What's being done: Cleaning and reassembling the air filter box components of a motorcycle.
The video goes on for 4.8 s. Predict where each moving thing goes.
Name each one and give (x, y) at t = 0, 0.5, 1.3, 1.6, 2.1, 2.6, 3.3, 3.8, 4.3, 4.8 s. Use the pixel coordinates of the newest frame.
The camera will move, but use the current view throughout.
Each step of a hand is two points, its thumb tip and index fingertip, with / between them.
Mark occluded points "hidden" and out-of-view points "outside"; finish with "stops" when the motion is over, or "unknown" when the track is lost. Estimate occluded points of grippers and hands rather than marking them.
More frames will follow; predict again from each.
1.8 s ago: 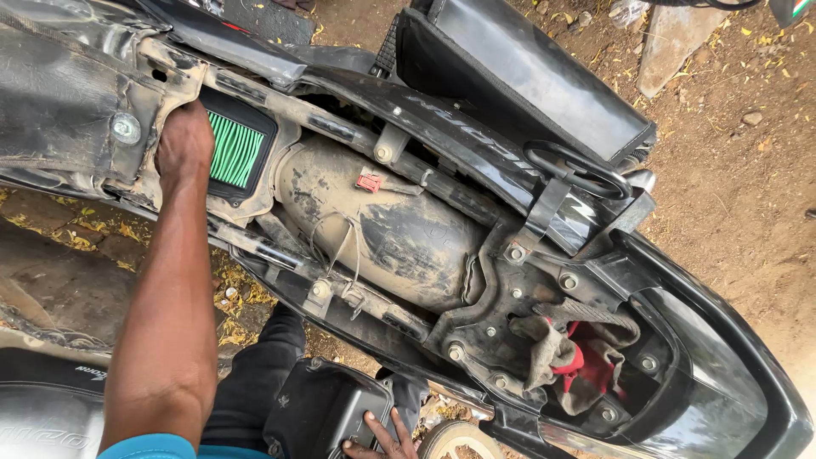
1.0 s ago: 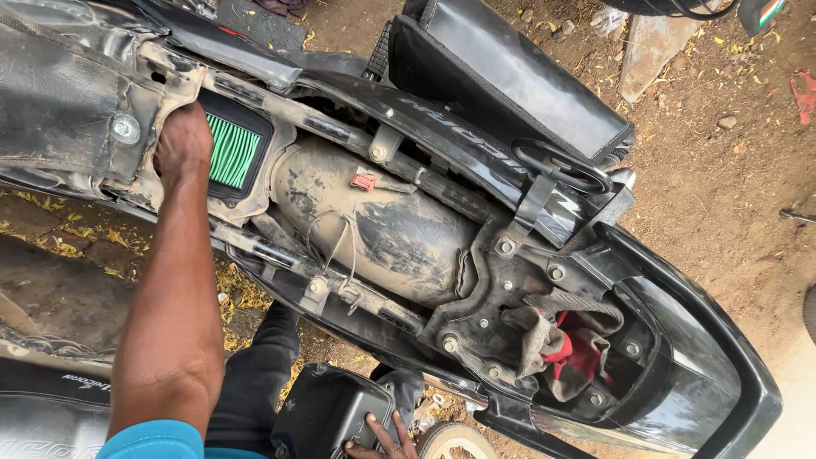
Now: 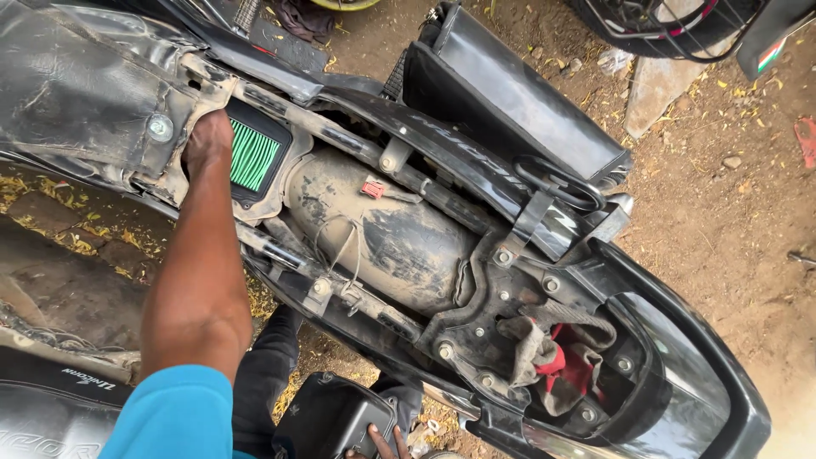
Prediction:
black plastic air filter box cover: (334, 419) (336, 416) (336, 416) (331, 416) (312, 418) (277, 406) outside outside outside outside
left hand: (215, 108)/(208, 114) (193, 95)/(184, 101) (207, 102)/(206, 114) (264, 120)/(229, 114) (261, 339)/(258, 323) (239, 353)/(249, 339) (302, 361)/(338, 366) (369, 419)/(388, 405) (364, 429)/(397, 439) (364, 370)/(410, 406)
right hand: (354, 455)/(349, 448) (356, 449)/(352, 439) (351, 456)/(349, 446) outside/(344, 454) outside outside/(340, 443) outside/(388, 445) outside/(407, 427) outside/(414, 416) outside/(373, 450)

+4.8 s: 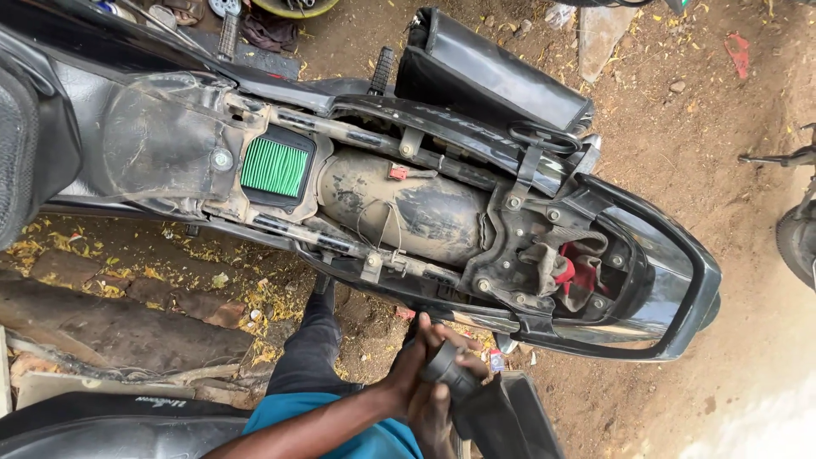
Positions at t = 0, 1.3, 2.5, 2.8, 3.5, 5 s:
black plastic air filter box cover: (505, 418) (507, 397) (505, 294) (501, 326) (509, 325) (560, 331)
left hand: (423, 321)/(468, 336) (437, 345)/(464, 333) (431, 329)/(452, 346) (432, 328)/(456, 345) (428, 338)/(450, 340) (342, 314)/(345, 305)
right hand: (440, 390)/(455, 364) (430, 342)/(458, 318) (414, 315)/(429, 303) (414, 310)/(429, 295) (418, 315)/(427, 313) (484, 325)/(514, 306)

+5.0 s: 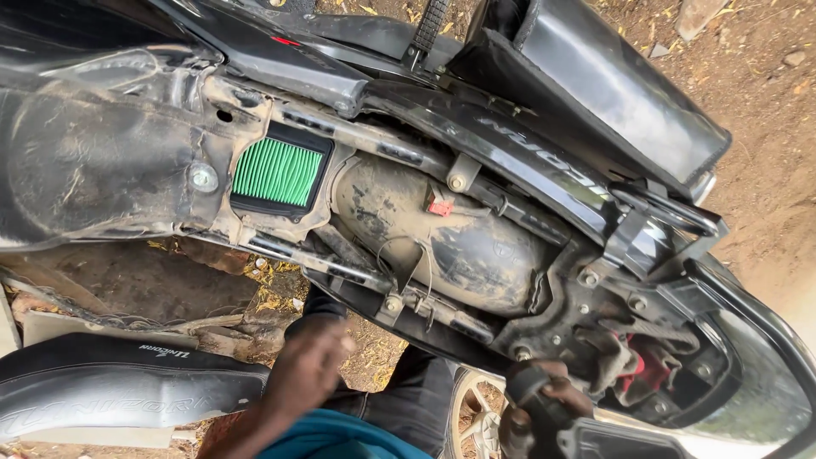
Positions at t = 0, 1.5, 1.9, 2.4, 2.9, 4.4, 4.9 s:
black plastic air filter box cover: (606, 440) outside outside outside outside (389, 225) (344, 175)
left hand: (346, 343)/(350, 329) (316, 292)/(306, 261) (359, 215)/(341, 232) (362, 207)/(344, 219) (363, 203)/(338, 213) (338, 319)/(338, 301) (330, 324)/(331, 305)
right hand: (512, 404)/(550, 381) outside (470, 458)/(500, 422) outside/(491, 433) outside/(471, 440) (429, 302)/(456, 262) (389, 237)/(410, 200)

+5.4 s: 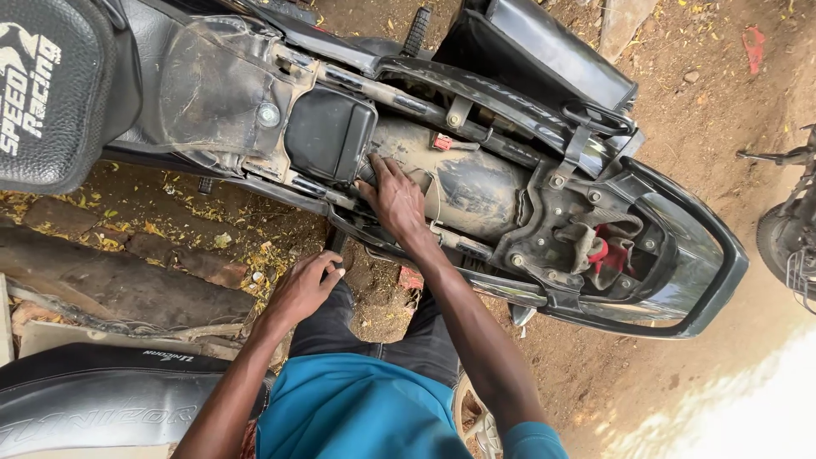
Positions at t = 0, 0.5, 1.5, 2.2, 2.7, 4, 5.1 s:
black plastic air filter box cover: (330, 136) (328, 135) (329, 130) (332, 126) (334, 122) (357, 119) (326, 123)
left hand: (338, 271)/(336, 260) (337, 269)/(335, 257) (352, 171)/(338, 140) (346, 166)/(333, 132) (344, 165)/(329, 133) (334, 169)/(327, 173) (325, 162)/(323, 122)
right hand: (360, 183)/(374, 152) (354, 186)/(369, 154) (372, 201)/(394, 173) (386, 200)/(389, 171) (372, 197)/(378, 168) (362, 221)/(370, 195) (408, 309)/(404, 301)

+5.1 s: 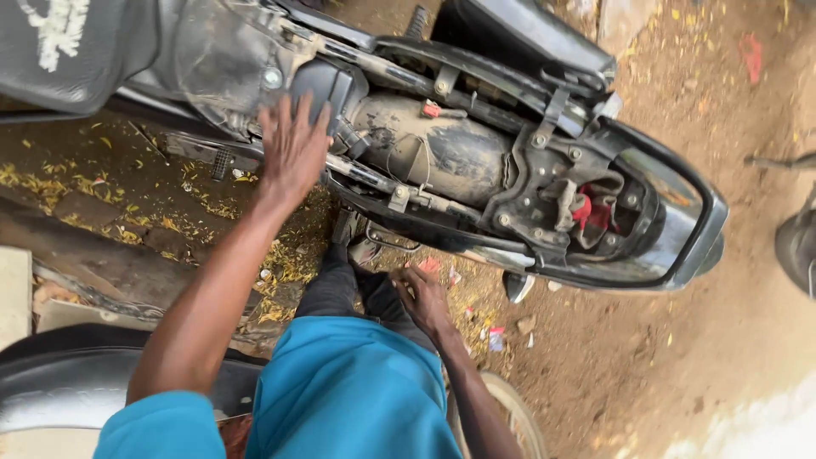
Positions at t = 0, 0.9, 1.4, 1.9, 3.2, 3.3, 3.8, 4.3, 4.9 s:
black plastic air filter box cover: (324, 93) (323, 114) stops
left hand: (324, 141)/(323, 103) (294, 309)/(290, 303) (302, 289)/(298, 288) (320, 198)/(318, 177) (343, 182)/(346, 152) (340, 183)/(342, 153) (339, 186)/(345, 157) stops
right hand: (399, 284)/(395, 276) (404, 279)/(398, 267) (392, 245)/(388, 233) (352, 201)/(354, 187) (389, 194)/(390, 188) (389, 192)/(381, 189) (404, 171)/(389, 183) (407, 166)/(388, 177) (408, 163)/(388, 171)

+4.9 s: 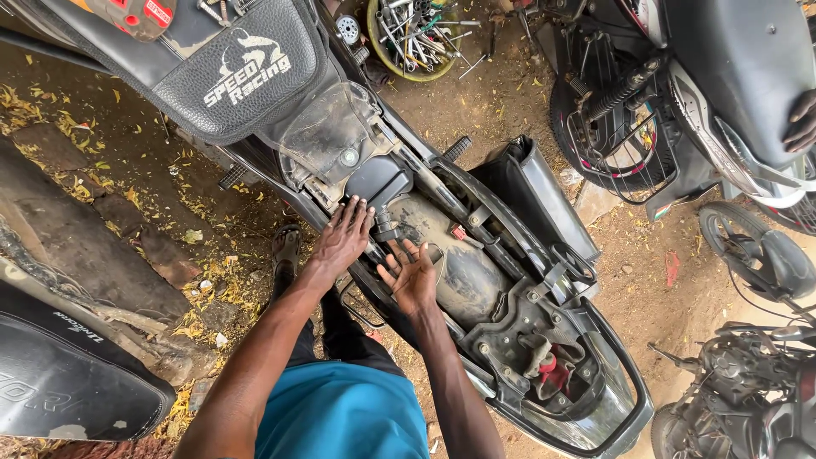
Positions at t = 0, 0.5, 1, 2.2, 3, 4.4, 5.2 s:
thin bent wire: (436, 261) (436, 261) hidden (424, 252) (434, 255) (412, 286) (397, 292)
left hand: (348, 233)/(370, 206) (352, 231)/(371, 206) (346, 223)/(370, 198) (346, 212)/(368, 189) (405, 243)/(404, 242) (430, 417)/(427, 411) (419, 362)/(429, 344)
right hand: (426, 244)/(403, 241) (426, 246)/(404, 240) (416, 254)/(402, 251) (436, 271)/(439, 270) (451, 275)/(448, 270) (429, 263)/(421, 258) (432, 288)/(433, 283)

